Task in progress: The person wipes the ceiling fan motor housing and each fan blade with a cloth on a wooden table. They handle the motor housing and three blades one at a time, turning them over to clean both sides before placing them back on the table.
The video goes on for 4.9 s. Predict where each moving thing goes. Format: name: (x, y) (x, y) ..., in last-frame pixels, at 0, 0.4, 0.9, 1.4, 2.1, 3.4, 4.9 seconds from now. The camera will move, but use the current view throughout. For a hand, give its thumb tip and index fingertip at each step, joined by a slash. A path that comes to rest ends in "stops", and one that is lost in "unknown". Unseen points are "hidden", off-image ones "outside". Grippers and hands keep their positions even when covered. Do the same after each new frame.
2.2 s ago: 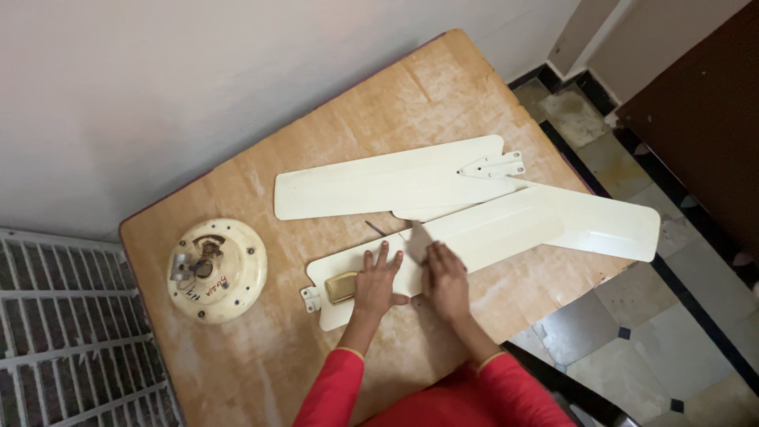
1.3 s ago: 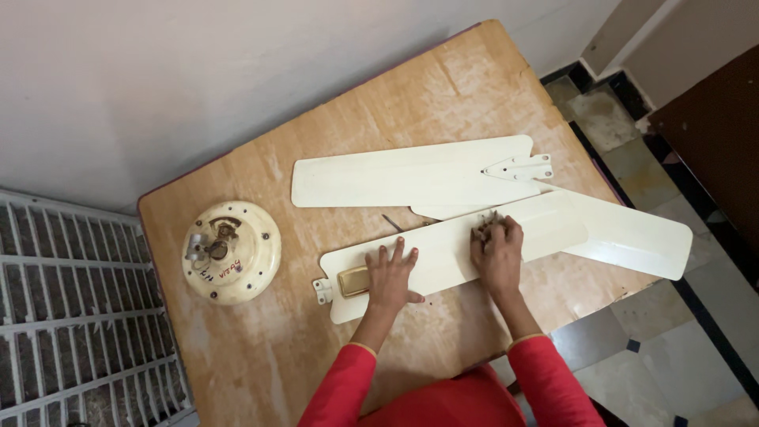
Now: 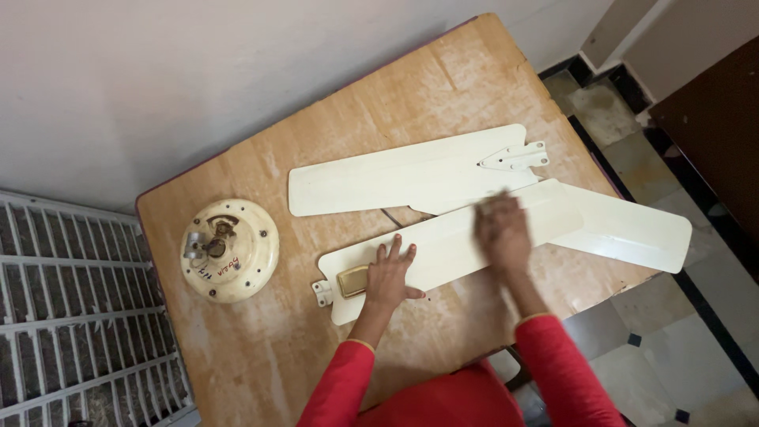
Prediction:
cream fan blade with gold ornament: (453, 246) (451, 248) (452, 248) (446, 246) (445, 249) (455, 247) (322, 250)
small beige cloth: (495, 211) (538, 231) (464, 247) (464, 231) (356, 286) (457, 260) (353, 291)
left hand: (421, 301)/(413, 245) (423, 300)/(415, 245) (423, 300)/(414, 246) (352, 287)/(325, 263) (340, 295)/(315, 262) (344, 283)/(347, 280) (263, 371)/(265, 353)
right hand: (481, 213)/(487, 206) (521, 236)/(532, 222) (454, 256)/(457, 240) (456, 242)/(463, 225) (338, 300)/(329, 287) (453, 266)/(458, 247) (332, 257)/(334, 249)

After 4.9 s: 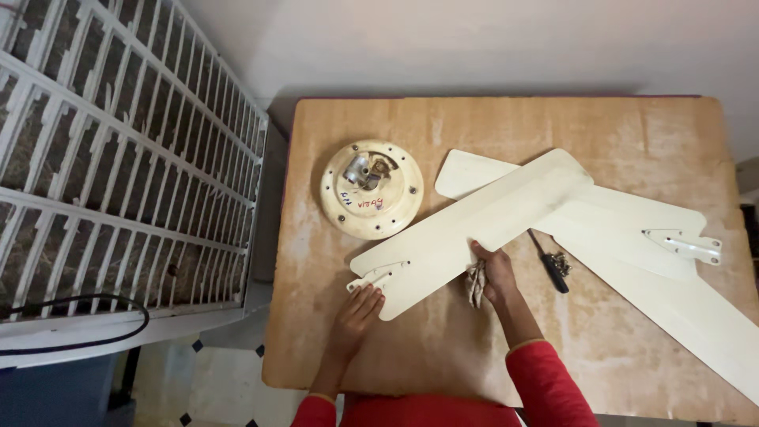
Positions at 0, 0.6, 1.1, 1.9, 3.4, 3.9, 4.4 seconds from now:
cream fan blade with gold ornament: (472, 231) (459, 224) (449, 224) (453, 223) (467, 221) stops
small beige cloth: (477, 282) (473, 284) (451, 251) (370, 258) (539, 165) (511, 175) (528, 220)
left hand: (372, 312)/(381, 296) (368, 311)/(376, 299) (375, 309)/(359, 280) (390, 319)/(344, 270) (456, 265)/(448, 230) stops
right hand: (474, 242)/(472, 236) (465, 242)/(468, 247) (446, 248)/(451, 239) (381, 282)/(373, 270) (526, 176)/(538, 161) (504, 186)/(518, 168) (512, 215)/(506, 207)

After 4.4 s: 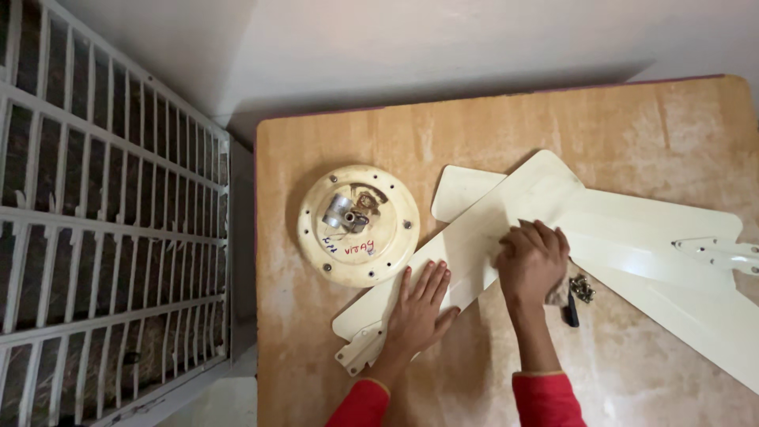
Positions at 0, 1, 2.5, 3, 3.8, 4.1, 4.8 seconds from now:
small beige cloth: (534, 255) (547, 176) (550, 179) (465, 232) (543, 175) (519, 203) (512, 213)
right hand: (514, 248)/(507, 240) (530, 167)/(537, 158) (536, 173)/(544, 159) (454, 238)/(460, 215) (524, 173)/(536, 157) (510, 205)/(524, 194) (504, 216)/(511, 201)

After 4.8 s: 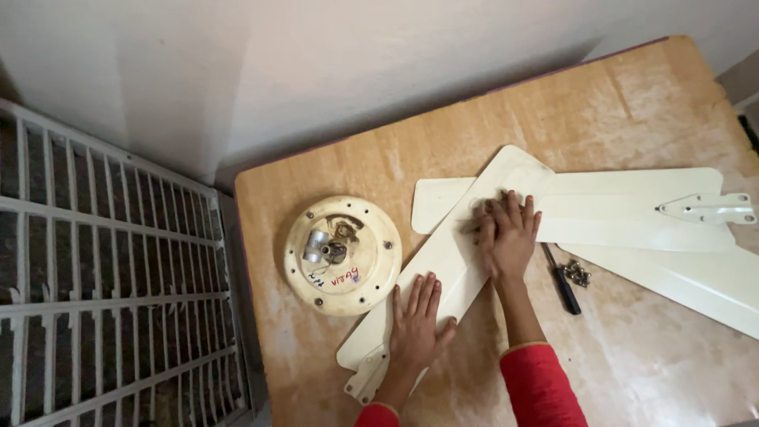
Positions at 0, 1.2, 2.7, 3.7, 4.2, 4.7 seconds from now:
small beige cloth: (496, 213) (520, 159) (511, 204) (535, 176) (433, 248) (434, 242)
right hand: (488, 218)/(492, 203) (504, 157)/(506, 146) (510, 202)/(521, 190) (528, 168)/(537, 156) (427, 265)/(421, 249) (430, 263)/(424, 251)

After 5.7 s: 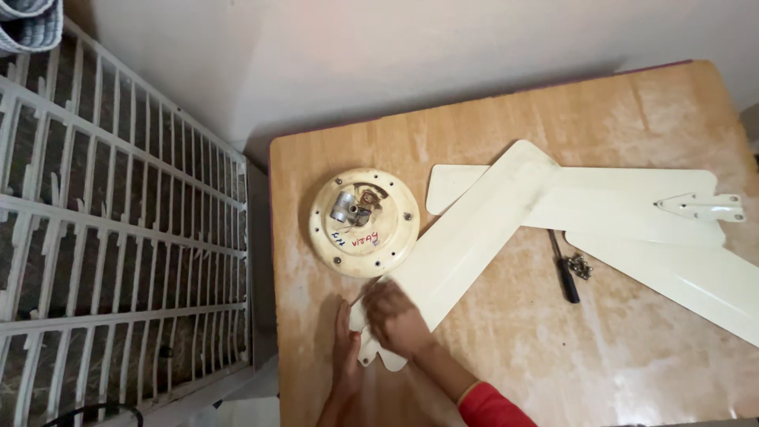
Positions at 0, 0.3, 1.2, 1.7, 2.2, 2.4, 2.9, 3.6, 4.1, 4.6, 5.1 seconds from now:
cream fan blade with gold ornament: (457, 246) (450, 238) (447, 240) (444, 239) (445, 233) (445, 234) (444, 235) (439, 247) (436, 247) (442, 247) (476, 228)
small beige cloth: (379, 297) (370, 342) (460, 266) (446, 250) (516, 149) (462, 182) (492, 180) (427, 282) (378, 353) (443, 320) (493, 316)
left hand: (357, 333)/(344, 303) (345, 332)/(351, 304) (425, 317)/(418, 285) (437, 307)/(419, 276) (442, 306)/(437, 271) (440, 307)/(435, 272) (442, 308)/(430, 267) (344, 315)/(352, 299) (355, 317)/(358, 295) (399, 325)/(369, 289) (443, 320)/(424, 287)
right hand: (372, 325)/(367, 309) (360, 367)/(354, 353) (450, 279)/(450, 282) (442, 260)/(437, 251) (506, 147)/(510, 133) (452, 198)/(447, 185) (481, 188)/(480, 164) (419, 295)/(413, 269) (378, 366)/(366, 347) (448, 292)/(460, 276) (488, 293)/(490, 291)

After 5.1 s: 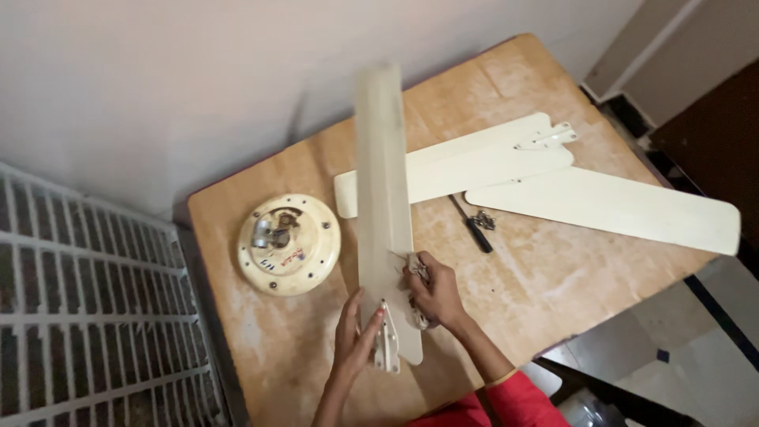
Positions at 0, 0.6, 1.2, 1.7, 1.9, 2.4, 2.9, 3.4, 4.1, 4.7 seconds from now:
cream fan blade with gold ornament: (385, 219) (320, 271) (330, 342) (338, 333) (341, 327) (344, 317) (345, 309) stops
small beige cloth: (419, 291) (450, 310) (432, 344) (427, 342) (427, 337) (424, 334) (425, 331) (390, 308) (366, 310) (427, 276)
left hand: (381, 311)/(360, 288) (379, 315)/(353, 282) (356, 360)/(352, 349) (351, 359)/(346, 346) (350, 357)/(347, 345) (351, 345)/(348, 334) (353, 341)/(357, 337) (362, 345)/(355, 334) (378, 345)/(351, 312) (397, 333)/(373, 302)
right hand: (408, 272)/(411, 270) (422, 328)/(413, 313) (386, 372)/(392, 369) (380, 368)/(385, 365) (377, 361)/(386, 358) (381, 356)/(383, 352) (376, 352)/(382, 345) (370, 319)/(370, 288) (378, 333)/(366, 302) (435, 296)/(432, 272)

